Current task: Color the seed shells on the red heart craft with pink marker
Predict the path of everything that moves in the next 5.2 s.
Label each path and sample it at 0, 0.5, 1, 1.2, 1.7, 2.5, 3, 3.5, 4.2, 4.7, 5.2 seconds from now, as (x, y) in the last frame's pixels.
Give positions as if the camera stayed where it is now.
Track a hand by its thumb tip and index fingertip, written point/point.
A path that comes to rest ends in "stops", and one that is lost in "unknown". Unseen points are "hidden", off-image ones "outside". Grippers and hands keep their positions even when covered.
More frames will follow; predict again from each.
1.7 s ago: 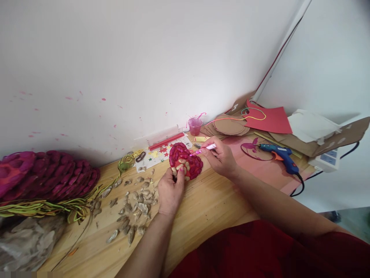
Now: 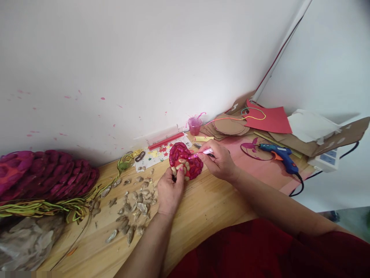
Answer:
pink and white marker: (201, 154) (204, 148) (204, 149) (204, 148) (204, 152) (209, 148) (212, 148) stops
left hand: (181, 167)/(182, 175) (182, 167)/(181, 175) (181, 167)/(181, 176) (181, 167)/(181, 176) (177, 164)/(177, 164) (181, 167)/(181, 164) (183, 166)/(180, 164) (183, 166)/(182, 166) (184, 167)/(181, 168) stops
right hand: (199, 154)/(201, 155) (204, 147)/(206, 147) (204, 145)/(206, 147) (203, 145)/(206, 147) (202, 148)/(206, 150) (208, 143)/(211, 146) (210, 143)/(214, 147) stops

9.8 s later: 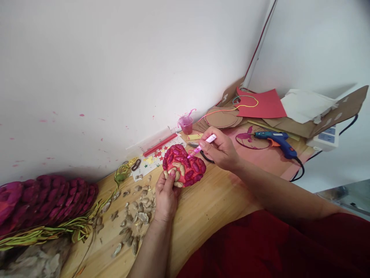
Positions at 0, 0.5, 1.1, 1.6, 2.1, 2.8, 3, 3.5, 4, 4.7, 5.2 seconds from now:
red heart craft with seed shells: (183, 166) (183, 165) (181, 164) (181, 165) (181, 164) (183, 165) (183, 166) (180, 163) (175, 164) (177, 161) (178, 163)
pink and white marker: (202, 146) (200, 151) (200, 150) (200, 151) (200, 151) (201, 150) (201, 145) (206, 135) (197, 124) (189, 114) (188, 115)
left hand: (177, 170)/(175, 170) (177, 170)/(174, 172) (176, 170)/(171, 177) (176, 170)/(172, 177) (175, 170)/(172, 174) (177, 170)/(175, 168) (177, 170)/(176, 167) (174, 169)/(175, 167) (174, 170)/(175, 168) (179, 169)/(180, 165) (179, 169)/(180, 166)
right hand: (199, 142)/(204, 145) (198, 148)/(201, 150) (197, 147)/(202, 148) (197, 148)/(202, 149) (196, 149)/(201, 150) (197, 145)/(203, 148) (199, 141)/(203, 143) (207, 130)/(209, 133) unknown

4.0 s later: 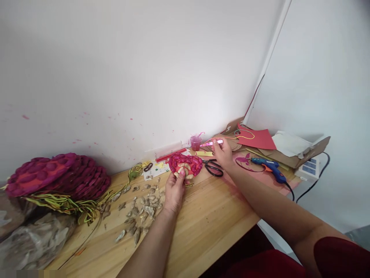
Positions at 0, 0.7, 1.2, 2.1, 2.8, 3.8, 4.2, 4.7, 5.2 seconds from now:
pink and white marker: (205, 141) (199, 135) (198, 135) (193, 138) (202, 139) (196, 162) stops
left hand: (185, 168)/(183, 172) (188, 170)/(187, 171) (189, 170)/(187, 171) (190, 171)/(188, 173) (189, 172)/(187, 173) (189, 176)/(189, 178) stops

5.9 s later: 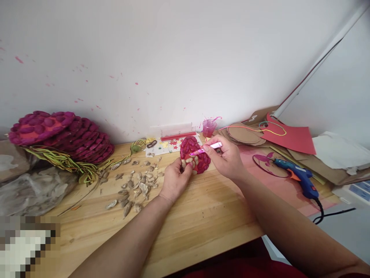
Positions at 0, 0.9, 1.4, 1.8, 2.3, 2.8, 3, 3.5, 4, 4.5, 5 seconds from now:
pink and white marker: (206, 149) (211, 146) stops

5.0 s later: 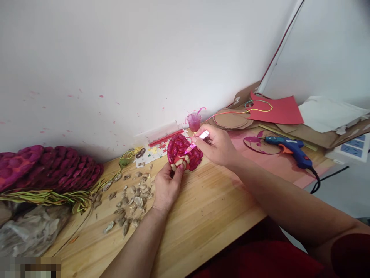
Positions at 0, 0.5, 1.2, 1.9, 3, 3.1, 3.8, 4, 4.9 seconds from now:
pink and white marker: (197, 142) (197, 144) (196, 145) (195, 146) (195, 146) (193, 147) (190, 152) stops
left hand: (183, 165)/(183, 164) (184, 164)/(183, 166) (182, 164)/(181, 169) (182, 165)/(180, 173) stops
right hand: (193, 138)/(197, 140) (191, 140)/(196, 142) (191, 142)/(196, 144) (191, 143)/(196, 144) (190, 143)/(195, 145) (189, 145)/(194, 146) (186, 152)/(189, 152) stops

